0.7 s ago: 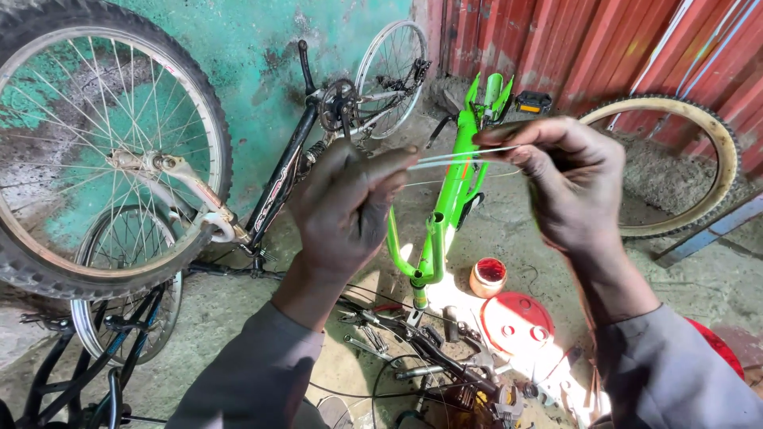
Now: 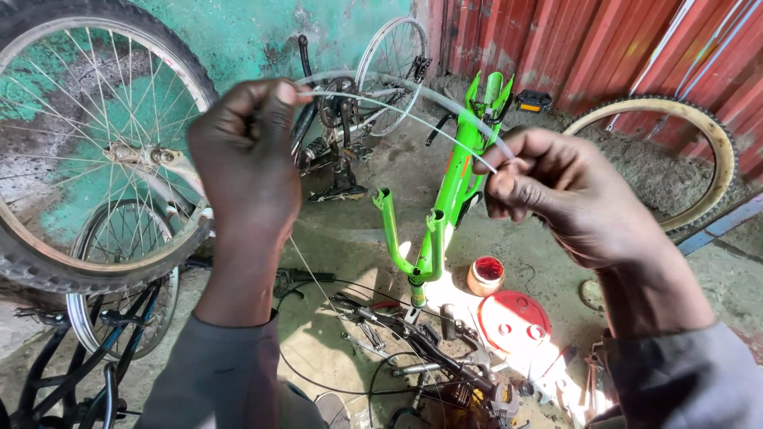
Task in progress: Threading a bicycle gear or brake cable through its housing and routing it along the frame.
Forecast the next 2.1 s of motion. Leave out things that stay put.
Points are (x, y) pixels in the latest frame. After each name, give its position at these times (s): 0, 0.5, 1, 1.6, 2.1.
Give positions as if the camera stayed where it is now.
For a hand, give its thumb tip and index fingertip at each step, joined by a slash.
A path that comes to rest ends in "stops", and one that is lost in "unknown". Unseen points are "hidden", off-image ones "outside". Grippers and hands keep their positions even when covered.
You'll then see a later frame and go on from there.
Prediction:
grey bicycle cable with housing: (411, 110) (382, 273) (451, 153) (459, 185) (504, 111)
left hand: (290, 89)/(302, 99) (332, 136)/(348, 141) (386, 174)/(397, 180) (413, 203)/(423, 219) (405, 182)/(419, 196)
right hand: (499, 180)/(483, 169) (545, 151)/(551, 113) (531, 159)/(532, 168) (525, 154)/(519, 152) (694, 97)/(692, 100)

